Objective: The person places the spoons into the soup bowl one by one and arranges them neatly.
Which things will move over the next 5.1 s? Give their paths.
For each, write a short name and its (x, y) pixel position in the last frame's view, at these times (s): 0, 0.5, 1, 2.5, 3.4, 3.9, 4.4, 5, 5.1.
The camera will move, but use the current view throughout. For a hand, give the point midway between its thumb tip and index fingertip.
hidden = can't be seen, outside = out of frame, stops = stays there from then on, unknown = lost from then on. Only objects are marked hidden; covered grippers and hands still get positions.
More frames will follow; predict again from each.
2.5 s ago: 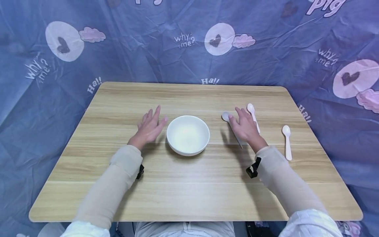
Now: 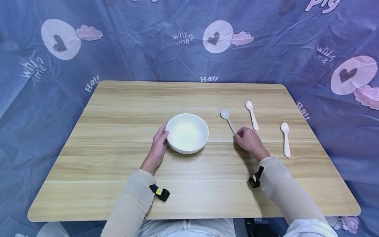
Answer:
gray long-handled spoon: (232, 126) (231, 126) (230, 126) (236, 122) (236, 122) (236, 121) (237, 119) (235, 118) (232, 120)
right hand: (241, 135) (242, 136) (243, 136) (249, 123) (248, 120) (248, 118) (251, 115) (250, 115) (248, 117)

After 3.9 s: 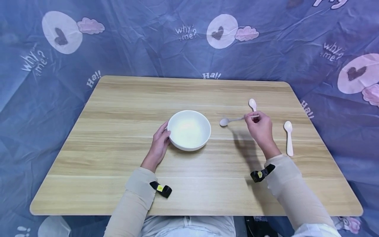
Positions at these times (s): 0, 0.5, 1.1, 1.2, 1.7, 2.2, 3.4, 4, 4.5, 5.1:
gray long-handled spoon: (239, 119) (240, 117) (238, 116) (235, 117) (227, 124) (217, 131) (202, 132) (200, 132) stops
right hand: (252, 116) (254, 113) (254, 113) (252, 115) (242, 122) (232, 128) (216, 128) (214, 128) (230, 124) (258, 124)

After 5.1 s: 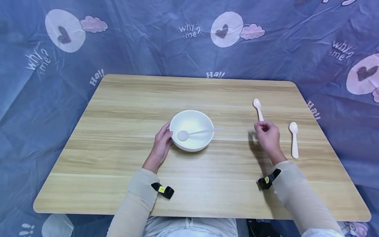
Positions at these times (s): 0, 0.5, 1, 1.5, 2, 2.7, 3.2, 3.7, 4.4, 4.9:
right hand: (262, 125) (270, 125) (272, 125) (270, 123) (268, 123) (268, 123) (269, 124) (271, 123) (272, 117) (274, 114)

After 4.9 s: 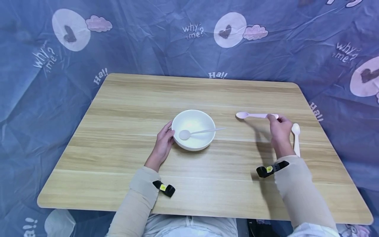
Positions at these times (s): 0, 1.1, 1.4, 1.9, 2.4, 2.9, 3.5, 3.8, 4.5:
pale pink plastic spoon: (257, 116) (240, 117) (238, 118) (233, 122) (224, 127) (214, 131) (208, 135) (206, 136) (204, 135)
right hand: (276, 115) (261, 115) (258, 116) (252, 119) (242, 124) (232, 129) (226, 133) (223, 133) (219, 131)

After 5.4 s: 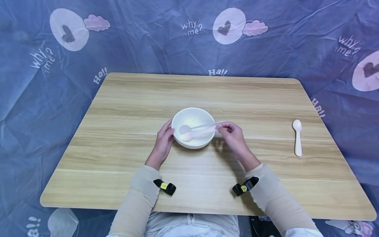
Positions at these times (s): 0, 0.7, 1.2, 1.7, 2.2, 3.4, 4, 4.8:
right hand: (222, 127) (239, 130) (254, 132) (267, 134) (281, 137) (309, 145) (308, 150) (310, 150)

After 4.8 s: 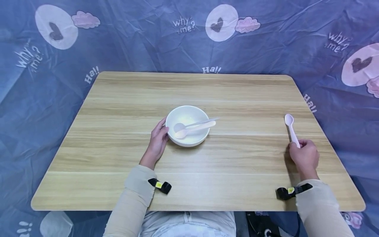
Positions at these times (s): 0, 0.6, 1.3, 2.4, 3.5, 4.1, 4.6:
pale pink plastic spoon: (293, 132) (299, 129) (302, 123) (281, 113) (240, 105) (217, 112) (208, 114)
right hand: (303, 144) (312, 138) (324, 125) (304, 106) (261, 95) (235, 103) (225, 108)

